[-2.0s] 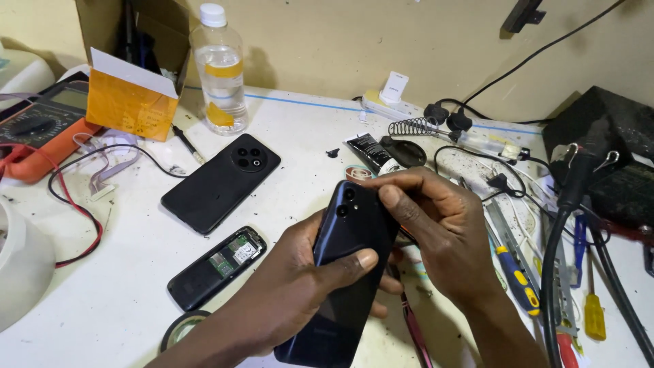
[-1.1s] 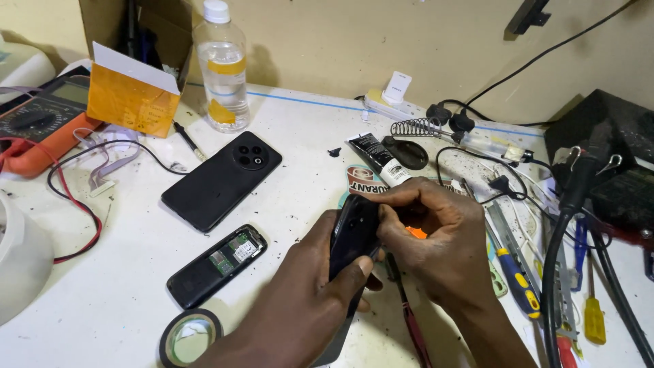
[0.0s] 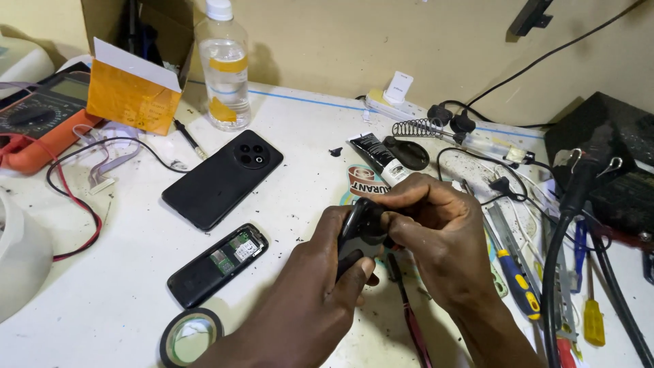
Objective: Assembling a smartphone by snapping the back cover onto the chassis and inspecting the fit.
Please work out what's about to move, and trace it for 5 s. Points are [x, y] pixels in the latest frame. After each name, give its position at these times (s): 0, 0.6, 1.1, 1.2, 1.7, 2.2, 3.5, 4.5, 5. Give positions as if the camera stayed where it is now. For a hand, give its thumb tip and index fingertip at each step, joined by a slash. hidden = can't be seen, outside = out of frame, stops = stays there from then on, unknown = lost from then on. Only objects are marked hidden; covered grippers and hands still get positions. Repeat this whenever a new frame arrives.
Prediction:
dark blue smartphone: [357, 256] [355, 256] [352, 254] [353, 254] [352, 256] [352, 254] [332, 272] [365, 250] [362, 249]
left hand: [367, 258]/[364, 223] [365, 255]/[364, 223] [362, 252]/[368, 213] [366, 256]/[365, 218] [362, 258]/[366, 215] [363, 258]/[365, 217] [372, 244]/[364, 217] [399, 270]/[421, 223] [380, 267]/[388, 199]
right hand: [380, 218]/[378, 205] [372, 216]/[375, 203] [374, 214]/[373, 203] [370, 216]/[372, 202] [375, 216]/[375, 206] [371, 213]/[371, 204] [478, 170]/[444, 170] [412, 244]/[405, 224] [389, 235]/[404, 235]

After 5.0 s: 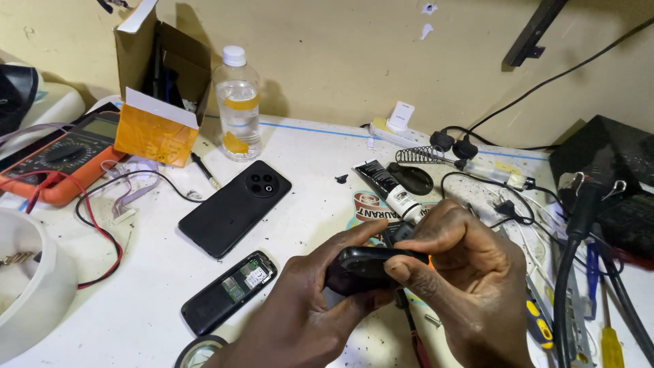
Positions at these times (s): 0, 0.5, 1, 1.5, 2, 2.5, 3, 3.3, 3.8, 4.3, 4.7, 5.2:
dark blue smartphone: [368, 272] [366, 271] [366, 265] [364, 271] [358, 266] [347, 271] [360, 267] [336, 260] [322, 251] [297, 222] [308, 228] [309, 235]
left hand: [385, 289]/[391, 223] [393, 293]/[391, 219] [358, 258]/[366, 224] [359, 269]/[361, 239] [358, 266]/[357, 235] [358, 264]/[352, 237] [385, 268]/[386, 249] [320, 209]/[321, 191] [283, 208]/[357, 228] [249, 174]/[332, 180] [264, 179]/[350, 219] [340, 233]/[329, 195]
right hand: [392, 259]/[406, 258] [389, 258]/[410, 249] [400, 254]/[404, 234] [374, 266]/[393, 244] [395, 251]/[385, 238] [390, 257]/[379, 241] [413, 254]/[423, 231] [366, 246]/[366, 222] [325, 277]/[338, 270] outside/[258, 351] [293, 325]/[302, 312] [349, 250]/[350, 208]

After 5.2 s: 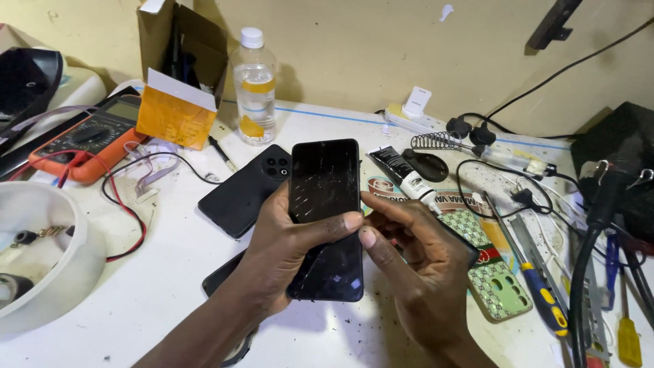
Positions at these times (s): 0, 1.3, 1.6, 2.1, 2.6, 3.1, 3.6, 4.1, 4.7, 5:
dark blue smartphone: [326, 220] [305, 212] [323, 226] [323, 230] [324, 244] [345, 183] [300, 218] [303, 226] [301, 225] [301, 232]
left hand: [358, 218]/[346, 181] [330, 202]/[331, 174] [333, 205]/[331, 186] [331, 211]/[337, 195] [338, 221]/[357, 224] [321, 174]/[317, 165] [325, 189]/[327, 181] [304, 196]/[331, 199] [310, 192]/[330, 200] [304, 177]/[335, 207]
right hand: [366, 235]/[367, 194] [344, 251]/[353, 196] [344, 277]/[357, 240] [379, 247]/[389, 246] [313, 287]/[324, 278] [407, 211]/[433, 165] [381, 227]/[371, 230] [337, 266]/[355, 258] [335, 284]/[299, 285] [302, 299]/[315, 279]

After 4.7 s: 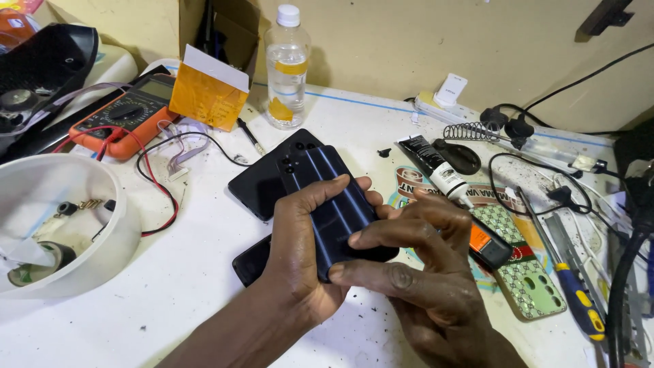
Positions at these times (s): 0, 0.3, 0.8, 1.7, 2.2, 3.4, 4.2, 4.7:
dark blue smartphone: [335, 213] [335, 219] [338, 217] [299, 209] [321, 227] [363, 273] [395, 275] [377, 255]
left hand: [343, 180]/[363, 188] [338, 164]/[367, 197] [262, 136]/[365, 170] [246, 141]/[309, 167] [292, 151]/[339, 182] [381, 193]/[407, 230] [454, 293]/[428, 232] [432, 238]/[405, 194]
right hand: [373, 275]/[335, 274] [338, 288]/[352, 269] [363, 314]/[348, 292] [312, 287]/[322, 259] [316, 319]/[325, 225] [400, 217]/[388, 179] [442, 189]/[436, 209] [423, 203]/[414, 178]

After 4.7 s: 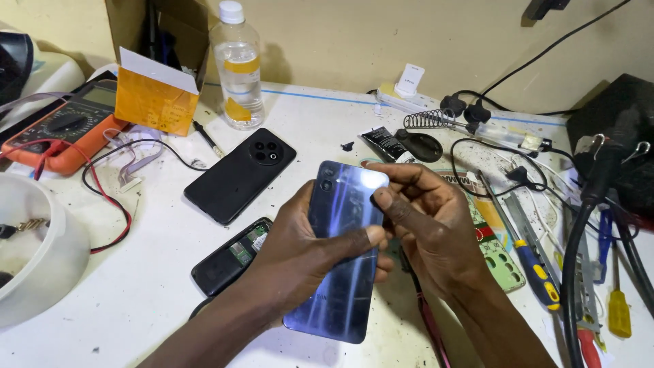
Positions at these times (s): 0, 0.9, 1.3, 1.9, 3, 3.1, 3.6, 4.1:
dark blue smartphone: [337, 251] [300, 209] [266, 186] [277, 182] [267, 189] [279, 194] [268, 188] [284, 184]
left hand: [385, 230]/[363, 187] [339, 190]/[308, 162] [272, 134]/[277, 141] [251, 138]/[313, 161] [248, 137]/[303, 142] [258, 143]/[300, 148] [201, 133]/[300, 146] [258, 130]/[298, 143]
right hand: [379, 195]/[371, 171] [339, 218]/[360, 247] [313, 243]/[315, 230] [312, 240]/[321, 233] [336, 222]/[331, 246] [329, 231]/[328, 251] [277, 281]/[268, 236] [319, 243]/[327, 233]

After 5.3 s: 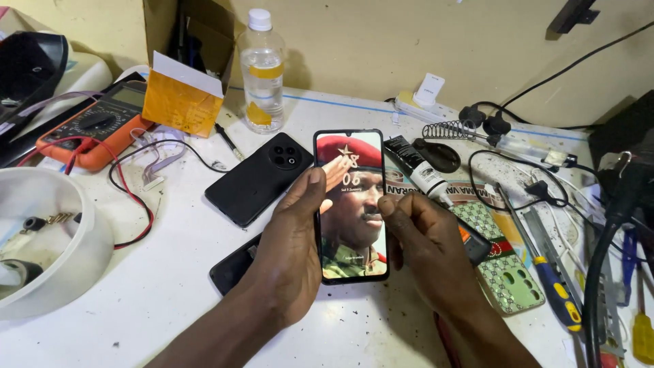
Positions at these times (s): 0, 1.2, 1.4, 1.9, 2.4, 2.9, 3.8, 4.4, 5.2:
dark blue smartphone: [350, 205] [363, 267] [364, 270] [381, 271] [347, 241] [355, 268] [365, 293] [318, 222] [292, 191]
left hand: [315, 174]/[320, 166] [370, 194]/[400, 193] [373, 196]/[396, 192] [408, 242]/[424, 260] [345, 171]/[366, 173] [403, 238]/[384, 196] [412, 281]/[411, 199] [357, 213]/[312, 141] [311, 171]/[311, 142]
right hand: [383, 204]/[397, 241] [376, 253]/[398, 183] [388, 232]/[403, 189] [420, 179]/[405, 192] [401, 197]/[391, 189] [410, 192]/[402, 204] [386, 216]/[435, 234] [356, 221]/[371, 248] [358, 225]/[356, 204]

